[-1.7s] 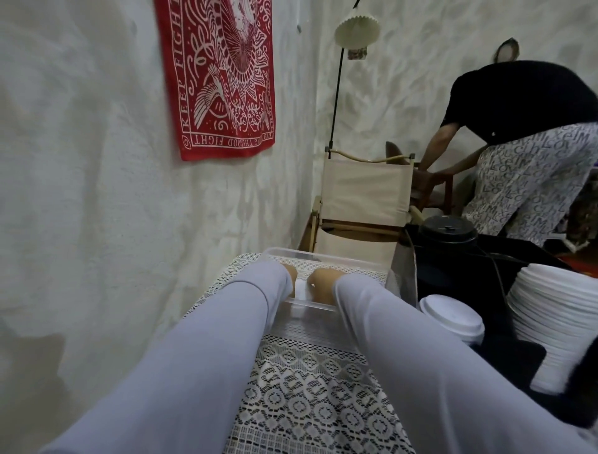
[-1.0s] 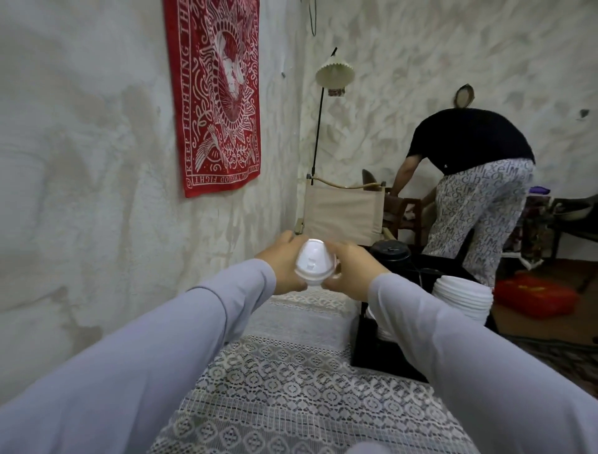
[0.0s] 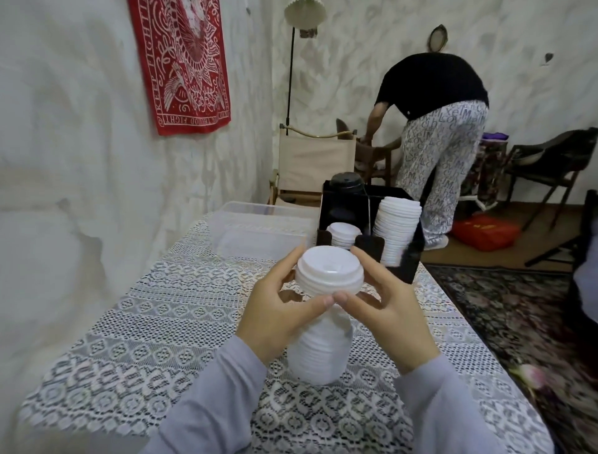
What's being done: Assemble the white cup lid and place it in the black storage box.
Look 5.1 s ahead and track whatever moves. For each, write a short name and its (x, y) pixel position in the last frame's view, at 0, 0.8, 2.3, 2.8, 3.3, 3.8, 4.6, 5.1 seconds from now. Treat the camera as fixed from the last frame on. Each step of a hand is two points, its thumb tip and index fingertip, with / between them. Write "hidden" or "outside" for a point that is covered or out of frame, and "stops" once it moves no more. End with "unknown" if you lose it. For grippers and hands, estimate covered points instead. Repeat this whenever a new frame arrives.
white cup lid: (330, 269) (324, 300) (267, 323) (280, 354) (280, 361) (283, 323) (321, 297) (324, 305)
left hand: (336, 304)/(311, 245) (334, 330)/(311, 276) (275, 344)/(292, 280) (283, 376)/(312, 308) (285, 390)/(316, 313) (293, 352)/(302, 276) (317, 331)/(304, 272) (316, 327)/(311, 281)
right hand: (328, 297)/(346, 245) (336, 317)/(337, 280) (334, 346)/(332, 298) (324, 351)/(331, 302) (329, 356)/(329, 309) (327, 358)/(333, 299) (327, 325)/(334, 267) (338, 338)/(338, 296)

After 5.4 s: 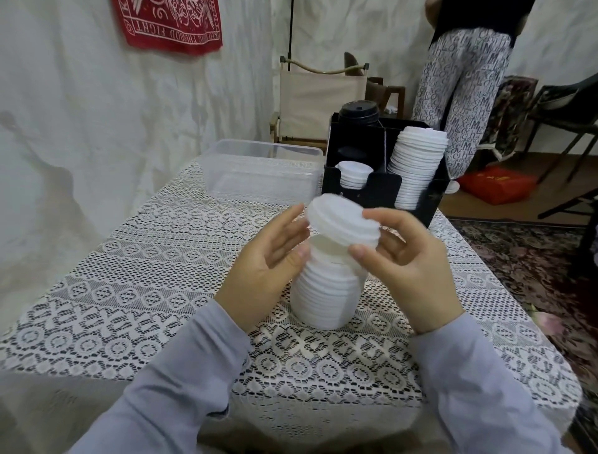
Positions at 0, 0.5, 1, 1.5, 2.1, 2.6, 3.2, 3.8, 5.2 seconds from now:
white cup lid: (342, 221) (359, 231) (333, 250) (332, 253) (330, 252) (330, 251) (350, 194) (371, 86) (361, 115)
stack of white cup lids: (326, 288) (326, 288) (326, 288) (326, 288) (327, 293) (336, 283) (362, 213) (374, 108) (366, 136)
left hand: (320, 251)/(307, 205) (333, 288)/(326, 238) (332, 286)/(321, 217) (330, 284)/(329, 243) (324, 312)/(336, 248) (327, 318)/(339, 255) (344, 259)/(371, 201) (366, 84)/(360, 96) (356, 108)/(342, 125)
right hand: (346, 256)/(359, 220) (363, 265)/(376, 225) (342, 285)/(339, 247) (343, 283)/(342, 242) (335, 312)/(337, 254) (318, 322)/(345, 254) (378, 203)/(368, 183) (390, 90)/(384, 85) (374, 114)/(368, 125)

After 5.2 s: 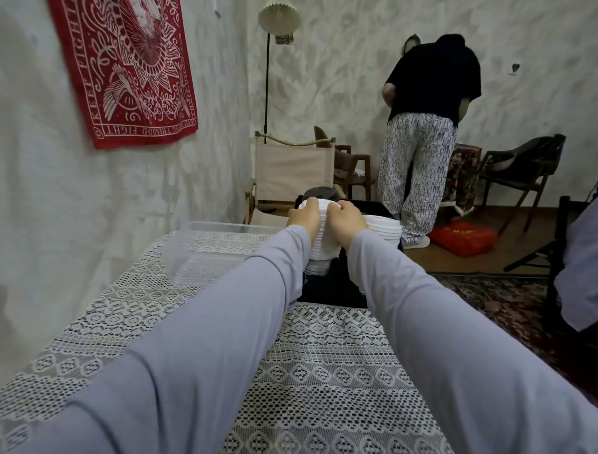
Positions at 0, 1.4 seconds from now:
left hand: (314, 202)/(304, 213) (312, 232)/(325, 219)
right hand: (332, 206)/(328, 212) (337, 230)/(330, 223)

